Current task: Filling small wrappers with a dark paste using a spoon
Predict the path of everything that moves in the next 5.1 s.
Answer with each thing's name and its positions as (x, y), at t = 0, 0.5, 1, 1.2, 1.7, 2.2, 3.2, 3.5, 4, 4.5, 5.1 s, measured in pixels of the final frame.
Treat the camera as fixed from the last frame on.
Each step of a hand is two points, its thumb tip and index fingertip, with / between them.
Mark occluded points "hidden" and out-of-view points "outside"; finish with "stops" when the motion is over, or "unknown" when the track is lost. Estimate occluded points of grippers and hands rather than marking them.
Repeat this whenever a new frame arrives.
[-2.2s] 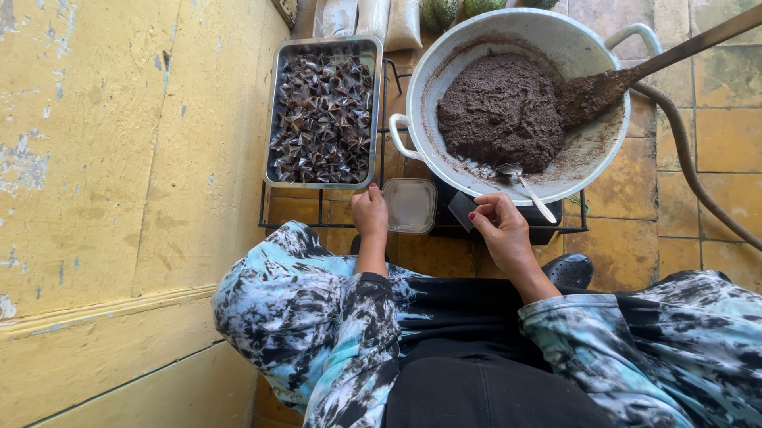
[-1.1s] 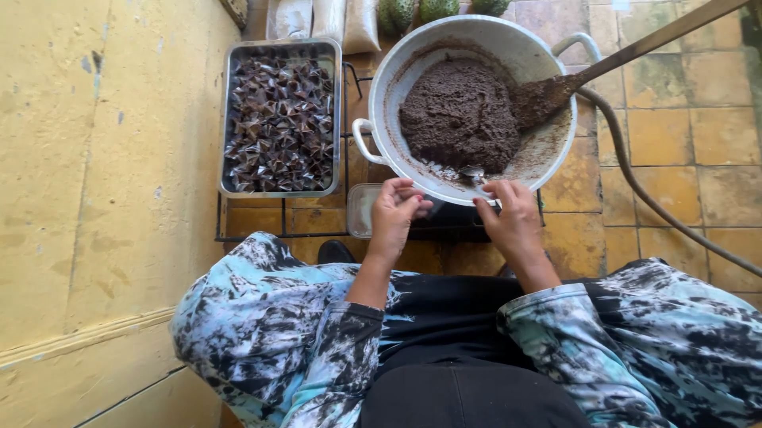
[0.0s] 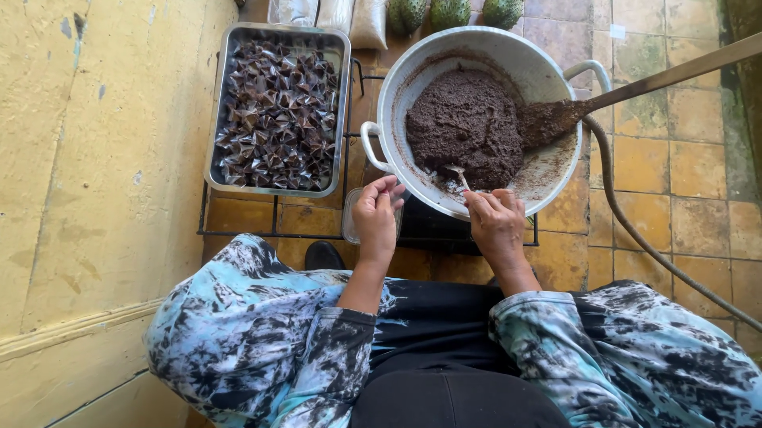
metal spoon: (462, 180) (466, 182) (468, 187) (473, 186) (471, 178) (439, 188) (460, 192) (477, 181) (494, 221) (502, 214) (502, 214)
small clear plastic wrapper: (401, 194) (402, 193) (405, 188) (399, 186) (409, 174) (413, 174) (406, 170) (409, 177) (453, 219) (461, 215) (458, 226)
left hand: (384, 194)/(395, 178) (388, 195)/(400, 179) (395, 188)/(402, 177) (390, 189)/(393, 175) (407, 193)/(402, 169) (413, 189)/(400, 162) (401, 188)/(385, 159) (401, 193)/(385, 159) (430, 198)/(438, 182) (448, 213)/(445, 183) (440, 212)/(442, 182)
right hand: (468, 202)/(465, 195) (475, 201)/(474, 196) (491, 196)/(487, 194) (506, 195)/(500, 188) (518, 209)/(514, 192) (492, 224)/(492, 205) (507, 215)/(512, 197) (525, 207)/(525, 191) (498, 207)/(492, 195) (479, 224)/(480, 206) (480, 228)/(467, 210)

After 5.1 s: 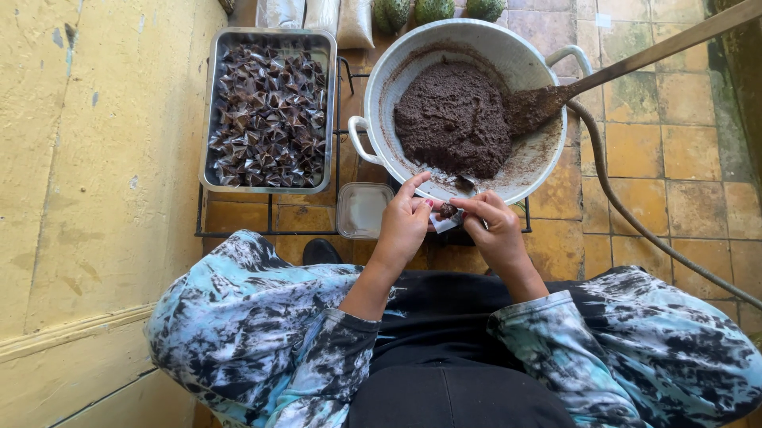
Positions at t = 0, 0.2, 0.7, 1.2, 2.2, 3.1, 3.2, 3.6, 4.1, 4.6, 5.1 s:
small clear plastic wrapper: (445, 214) (443, 217) (458, 210) (467, 217) (472, 219) (470, 212) (472, 209) (479, 206) (475, 221) (482, 228) (475, 210)
left hand: (427, 201)/(428, 172) (425, 201)/(425, 173) (449, 223)/(456, 190) (465, 226)/(467, 202) (451, 202)/(472, 212) (461, 218)/(468, 197) (462, 217)/(466, 197) (466, 213)/(470, 199) (469, 219)/(475, 205) (480, 234)/(483, 214) (465, 203)/(471, 194)
right hand: (466, 215)/(452, 197) (466, 217)/(448, 201) (481, 213)/(470, 197) (485, 217)/(488, 200) (494, 217)/(496, 215) (491, 230)/(497, 218) (484, 222)/(490, 214) (502, 213)/(511, 195) (498, 220)/(464, 189) (504, 219)/(464, 191) (475, 216)/(488, 202)

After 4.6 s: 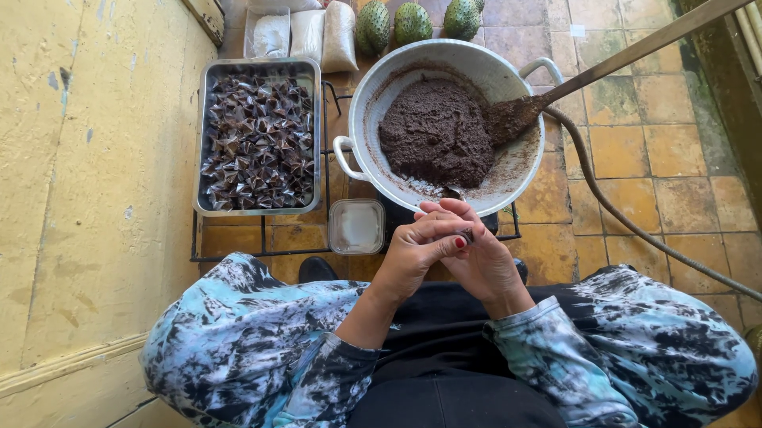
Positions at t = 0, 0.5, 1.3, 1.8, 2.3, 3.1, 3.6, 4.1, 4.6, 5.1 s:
small clear plastic wrapper: (464, 237) (456, 219) (454, 235) (457, 238) (448, 221) (452, 220) (455, 224) stops
left hand: (463, 243)/(464, 223) (446, 214)/(452, 205) (445, 221)/(450, 219) (449, 222)/(453, 221) (437, 210)/(439, 206) (439, 216)/(442, 209) (447, 221)/(449, 212) (451, 222)/(454, 217) (429, 212)/(443, 212) (454, 224)/(453, 211)
right hand: (483, 226)/(445, 203) (456, 226)/(468, 211) (463, 222)/(461, 223) (468, 216)/(466, 224) (460, 225)/(458, 202) (456, 227)/(457, 207) (464, 226)/(465, 211) (465, 224)/(465, 213) (472, 217)/(464, 216) (470, 221)/(469, 219)

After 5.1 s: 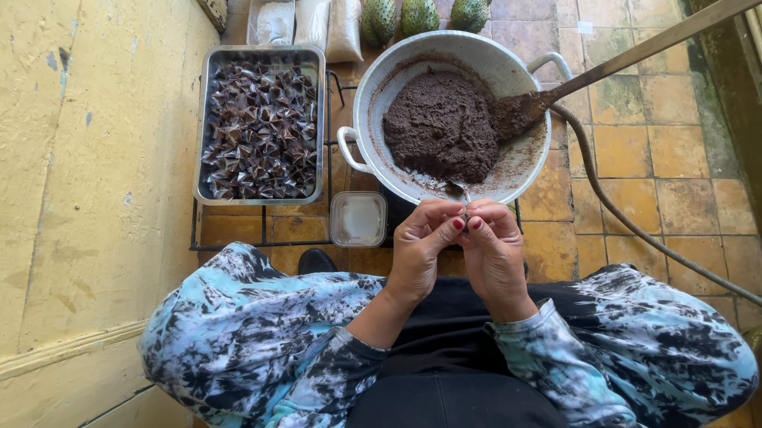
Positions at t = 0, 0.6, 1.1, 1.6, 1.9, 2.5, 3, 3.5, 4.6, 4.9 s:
metal spoon: (462, 193) (462, 193) (462, 193) (462, 193) (462, 193) (465, 202) (470, 191) (447, 180) (422, 173) (428, 171)
small clear plastic wrapper: (464, 219) (464, 221) (467, 224) (372, 170) (287, 167) hidden hidden hidden hidden hidden
small clear plastic wrapper: hidden hidden hidden hidden hidden hidden hidden (343, 190) (365, 194) (358, 191)
left hand: (460, 219)/(460, 205) (459, 217)/(460, 209) (461, 215)/(462, 207) (354, 171)/(367, 163) (267, 166)/(272, 163) (353, 225)/(353, 219) (327, 227)/(316, 220) (339, 196)/(340, 198) (358, 199)/(339, 167) (360, 202)/(361, 184)
right hand: (477, 216)/(475, 214) (473, 216)/(472, 213) (474, 215)/(474, 212) (488, 204)/(477, 191) (491, 207)/(479, 196) (464, 235)/(470, 216) (478, 210)/(483, 204) (455, 192)/(448, 186) (441, 180)/(433, 175) (455, 177)/(449, 173)

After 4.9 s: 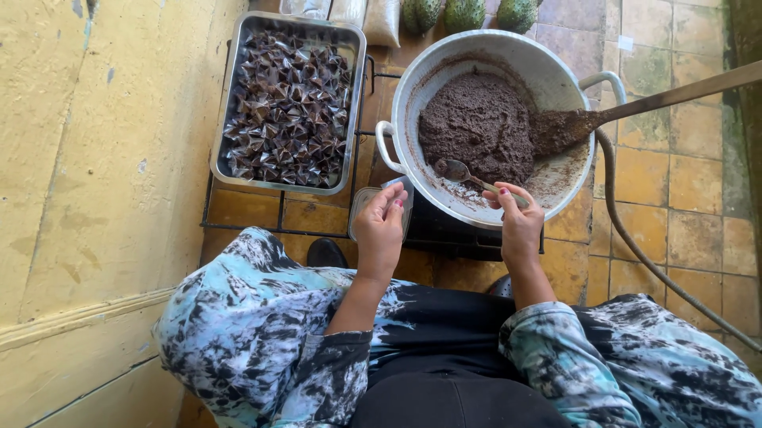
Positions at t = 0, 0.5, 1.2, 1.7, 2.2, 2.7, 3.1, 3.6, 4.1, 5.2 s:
metal spoon: (472, 180) (468, 184) (475, 194) (471, 207) (474, 207) (500, 186) (502, 204) stops
small clear plastic wrapper: (398, 193) (400, 195) (431, 189) (430, 193) (425, 191) (435, 195) (466, 236) (467, 234) (463, 243) (519, 246)
left hand: (399, 204)/(401, 185) (396, 209)/(402, 187) (426, 214)/(416, 180) (425, 215)/(415, 178) (420, 216)/(409, 182) (426, 216)/(410, 176) (443, 225)/(448, 199) (453, 235)/(451, 201) (443, 232)/(447, 200) (520, 261)/(524, 227)
right hand: (500, 190)/(493, 184) (493, 192)/(484, 188) (524, 238)/(518, 222) (499, 254)/(498, 237) (498, 253)/(499, 237) (518, 226)/(519, 209) (504, 224)/(497, 209) (484, 240)/(485, 219) (485, 243)/(474, 223) (546, 264)/(553, 257)

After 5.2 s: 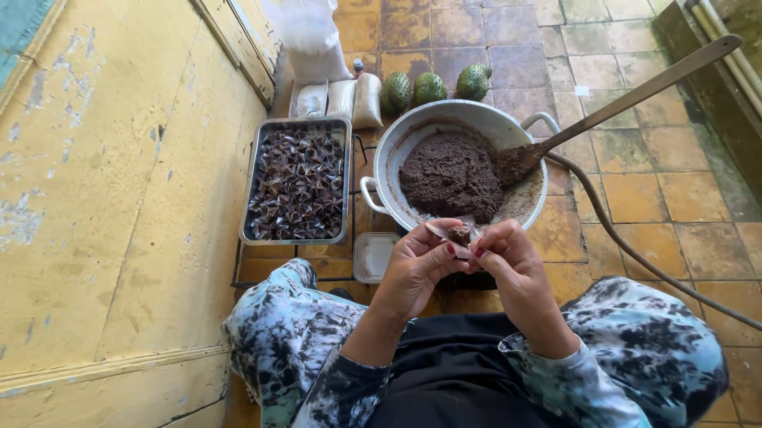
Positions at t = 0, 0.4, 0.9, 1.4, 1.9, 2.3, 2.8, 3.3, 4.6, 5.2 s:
small clear plastic wrapper: (457, 238) (460, 239) (450, 226) (464, 233) (487, 253) (475, 231) (474, 235) (477, 238) (485, 251) (477, 242)
left hand: (456, 246)/(458, 224) (459, 247)/(464, 227) (453, 233)/(455, 215) (445, 218)/(461, 225) (478, 246)/(480, 239) (464, 236)/(469, 218) (472, 242)/(476, 228) (471, 242)/(476, 231) (484, 254)/(490, 234) (479, 247)/(480, 226)
right hand: (483, 249)/(486, 243) (484, 252)/(485, 246) (474, 242)/(475, 236) (486, 223)/(486, 221) (495, 223)/(488, 218) (486, 248)/(491, 234) (489, 243)/(492, 238) (494, 245)/(497, 241) (510, 239)/(466, 224) (497, 235)/(487, 218)

